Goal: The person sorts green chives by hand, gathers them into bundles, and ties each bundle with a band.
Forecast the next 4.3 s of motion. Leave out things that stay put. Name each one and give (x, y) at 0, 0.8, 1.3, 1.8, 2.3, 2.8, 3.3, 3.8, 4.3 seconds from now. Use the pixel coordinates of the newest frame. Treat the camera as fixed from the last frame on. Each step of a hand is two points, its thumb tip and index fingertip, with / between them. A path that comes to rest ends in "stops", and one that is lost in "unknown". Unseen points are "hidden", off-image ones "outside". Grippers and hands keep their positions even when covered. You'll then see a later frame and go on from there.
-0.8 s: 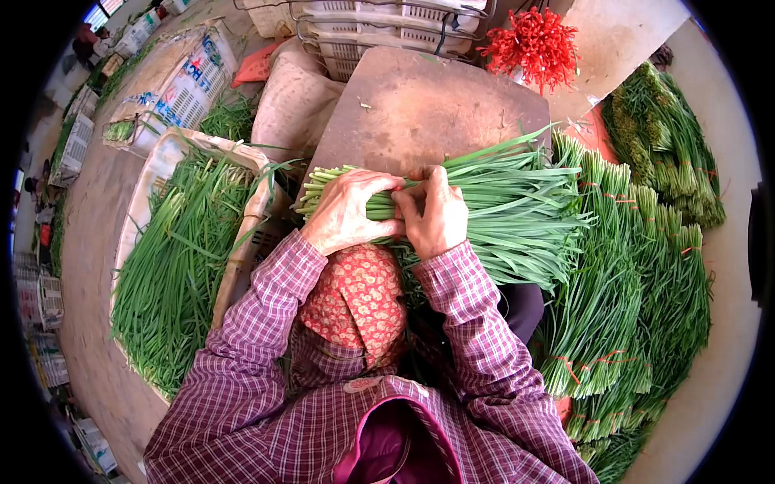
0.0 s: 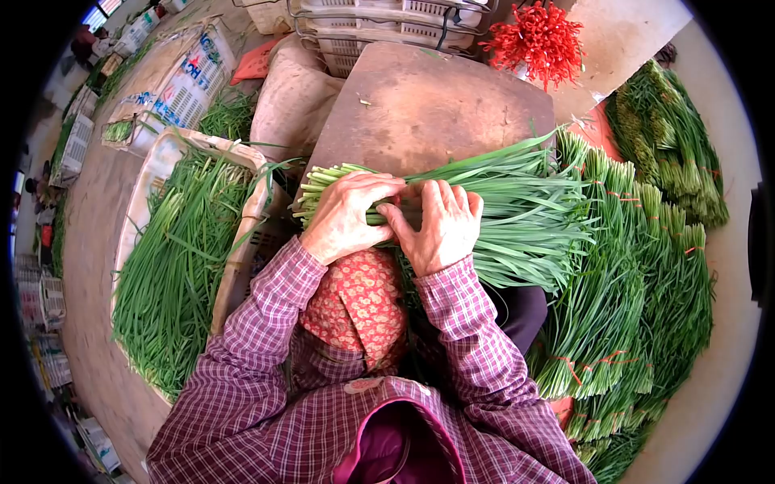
bundle of green chives: (466, 211) (465, 212) (464, 212) (468, 210) (486, 197) (484, 196) (399, 285) outside (400, 55)
red tie band: hidden hidden hidden hidden hidden hidden (402, 367) (452, 174) (418, 182)
left hand: (389, 224)/(400, 187) (391, 224)/(401, 187) (392, 227)/(402, 188) (391, 225)/(396, 187) (395, 230)/(400, 157) (396, 234)/(408, 148) (323, 228)/(383, 236) unknown
right hand: (387, 206)/(416, 197) (397, 204)/(407, 202) (402, 204)/(422, 200) (395, 203)/(400, 189) (402, 184)/(408, 180) (418, 169)/(420, 179) (524, 376)/(508, 353) (597, 132)/(588, 142) (463, 165)/(465, 167)

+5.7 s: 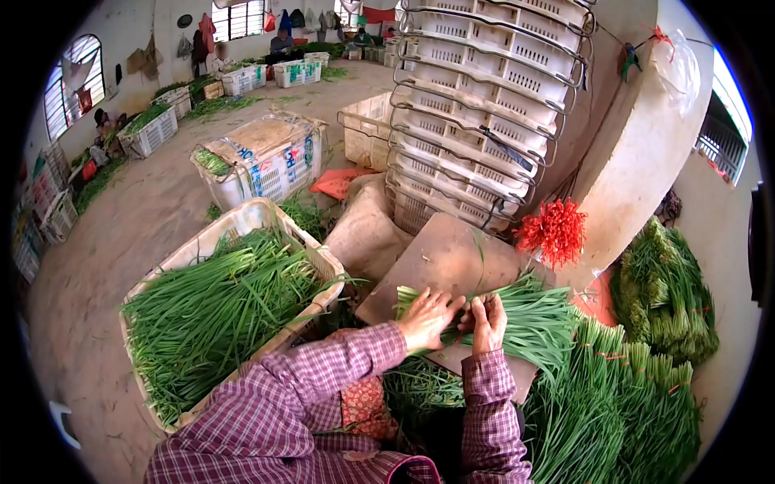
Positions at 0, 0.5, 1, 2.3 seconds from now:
bundle of green chives: (503, 317) (503, 328) (495, 334) (509, 337)
left hand: (437, 349)/(457, 296) (439, 345)/(451, 296) (443, 324)/(453, 298) (434, 328)/(458, 298)
right hand: (475, 298)/(477, 304) (470, 298)/(472, 302) (454, 343)/(454, 348) (447, 343)/(454, 337)

